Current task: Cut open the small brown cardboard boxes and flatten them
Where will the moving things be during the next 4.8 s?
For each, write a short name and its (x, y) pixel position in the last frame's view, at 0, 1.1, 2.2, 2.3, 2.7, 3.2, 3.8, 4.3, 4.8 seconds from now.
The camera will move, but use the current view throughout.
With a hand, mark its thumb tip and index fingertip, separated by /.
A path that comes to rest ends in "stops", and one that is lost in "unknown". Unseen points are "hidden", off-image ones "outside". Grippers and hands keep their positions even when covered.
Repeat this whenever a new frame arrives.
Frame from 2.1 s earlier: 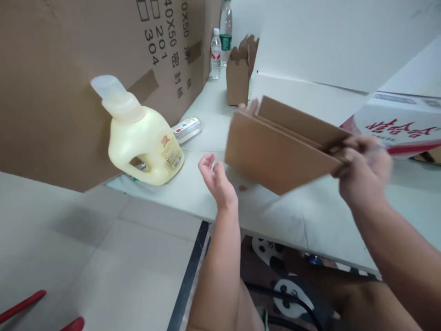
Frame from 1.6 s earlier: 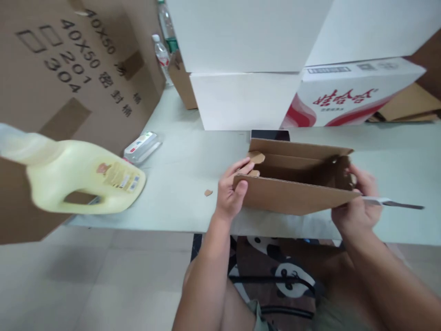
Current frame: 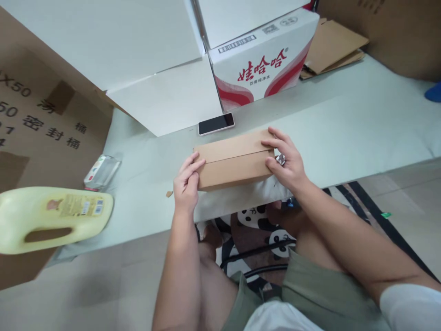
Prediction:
small brown cardboard box: (233, 161) (247, 147) (232, 178) (232, 179) (230, 178) (229, 177) (230, 177) (235, 176) (212, 172)
white utility knife: (280, 160) (306, 172) (285, 147) (317, 148) (248, 188) (248, 188) (249, 191) (268, 198) (269, 157)
left hand: (198, 172)/(206, 163) (229, 176)/(236, 179) (208, 176)/(214, 159) (208, 175)/(215, 159) (213, 177)/(219, 159) (213, 177)/(218, 160) (212, 177)/(219, 160) (211, 178)/(217, 159) (174, 167)/(187, 155)
right hand: (264, 160)/(260, 144) (284, 173)/(257, 161) (292, 149)/(283, 140) (292, 159)/(283, 140) (246, 190)/(244, 182) (244, 186)/(236, 179) (244, 187)/(237, 182) (263, 198)/(254, 187) (267, 170)/(260, 151)

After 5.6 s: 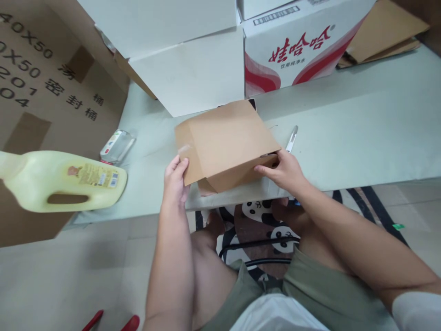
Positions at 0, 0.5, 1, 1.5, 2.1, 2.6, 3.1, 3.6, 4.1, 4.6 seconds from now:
small brown cardboard box: (227, 145) (237, 148) (231, 155) (219, 147) (331, 76) outside (378, 28) stops
small brown cardboard box: (134, 75) (134, 75) (134, 75) (134, 75) (134, 75) (134, 75) (134, 75) (134, 75) (135, 83) (126, 100)
white utility knife: (292, 139) (292, 139) (292, 139) (292, 139) (292, 139) (292, 139) (266, 139) (121, 129) (91, 89) (74, 120)
right hand: (253, 167)/(258, 150) (280, 147)/(277, 150) (286, 144)/(284, 147) (267, 151)/(274, 156) (334, 135)/(338, 134) (401, 59)/(416, 65) (277, 150)/(280, 148) (197, 132)/(192, 128) (87, 73)/(113, 90) (116, 111)/(109, 107)

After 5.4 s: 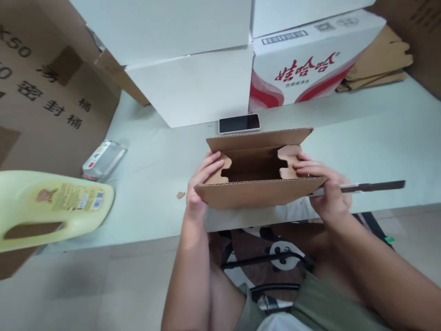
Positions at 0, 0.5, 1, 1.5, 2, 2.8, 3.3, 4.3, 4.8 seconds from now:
small brown cardboard box: (256, 173) (264, 167) (260, 169) (243, 154) (248, 148) (235, 186) (261, 190) (278, 190) (276, 193)
white utility knife: (355, 188) (361, 161) (355, 167) (316, 168) (321, 192) (315, 201) (336, 150) (343, 187) (304, 192)
left hand: (189, 198)/(224, 165) (232, 176)/(216, 143) (223, 175)/(230, 165) (194, 164)/(202, 156) unknown
right hand: (328, 182)/(296, 174) (316, 169)/(334, 132) (318, 172)/(304, 151) (297, 162)/(288, 148) (293, 192)/(280, 163) (283, 204)/(265, 197) (314, 165)/(337, 143) (322, 172)/(289, 158) (275, 184)/(266, 176)

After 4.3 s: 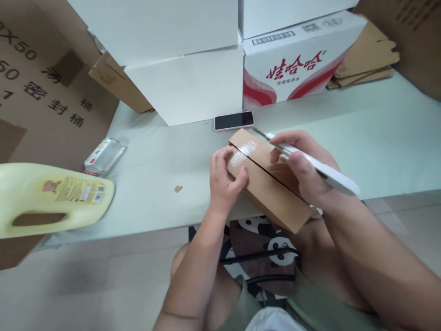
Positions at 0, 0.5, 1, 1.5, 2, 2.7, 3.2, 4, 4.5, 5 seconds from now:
small brown cardboard box: (269, 181) (267, 184) (264, 180) (230, 163) (234, 145) (239, 162) (224, 166) (222, 153) (247, 147) hidden
white utility knife: (310, 164) (282, 173) (401, 138) (303, 126) stops
left hand: (243, 167)/(236, 150) (245, 167)/(236, 153) (236, 167)/(228, 153) (189, 156)/(202, 155) (206, 162)/(200, 149) (202, 158)/(198, 152) (192, 159)/(190, 160) (171, 163)/(181, 149) (172, 158)/(183, 152) (176, 156)/(188, 157)
right hand: (293, 151)/(271, 144) (258, 168)/(252, 163) (313, 173)/(301, 149) (287, 177)/(276, 168) (260, 184)/(262, 159) (302, 152)/(297, 153) (295, 155)/(295, 155) (292, 145)/(298, 155) (294, 173)/(291, 177) unknown

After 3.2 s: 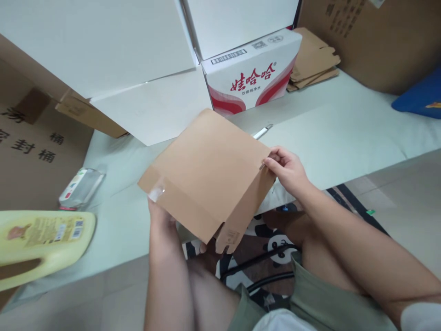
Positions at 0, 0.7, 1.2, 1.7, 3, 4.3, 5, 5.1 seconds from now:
small brown cardboard box: (210, 177) (204, 165) (224, 157) hidden (304, 70) stops
small brown cardboard box: (88, 115) (88, 115) (88, 115) (88, 115) (88, 115) (179, 149) (229, 184) (227, 185)
white utility knife: (263, 131) (263, 131) (263, 131) (263, 131) (139, 182) (104, 197) (194, 149) (218, 133)
left hand: (169, 178)/(168, 180) (144, 188)/(155, 172) (148, 181)/(159, 174) (151, 179)/(164, 177) (94, 216)/(103, 213) (85, 226)/(92, 221) (167, 168)/(180, 168) (172, 166)/(182, 167)
right hand: (261, 160)/(263, 159) (257, 150)/(267, 158) (257, 178)/(261, 180) unknown

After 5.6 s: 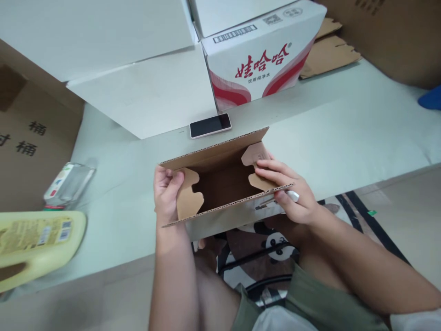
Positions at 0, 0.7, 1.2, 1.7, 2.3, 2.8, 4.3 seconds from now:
small brown cardboard box: (220, 179) (225, 179) (226, 172) (195, 160) (227, 157) (227, 154) (236, 174)
white utility knife: (281, 200) (266, 200) (286, 197) (286, 163) (269, 154) (272, 154) (265, 179)
left hand: (183, 172)/(171, 169) (185, 187)/(181, 183) (232, 213)/(233, 179) (183, 191)/(153, 154) (195, 170)/(199, 162) (199, 176)/(207, 175) (225, 193)/(236, 172)
right hand: (271, 197)/(256, 170) (266, 177)/(259, 160) (266, 176)/(253, 162) (330, 142)/(295, 147) (258, 170)/(263, 155) (262, 169)/(262, 157) (269, 202)/(268, 183)

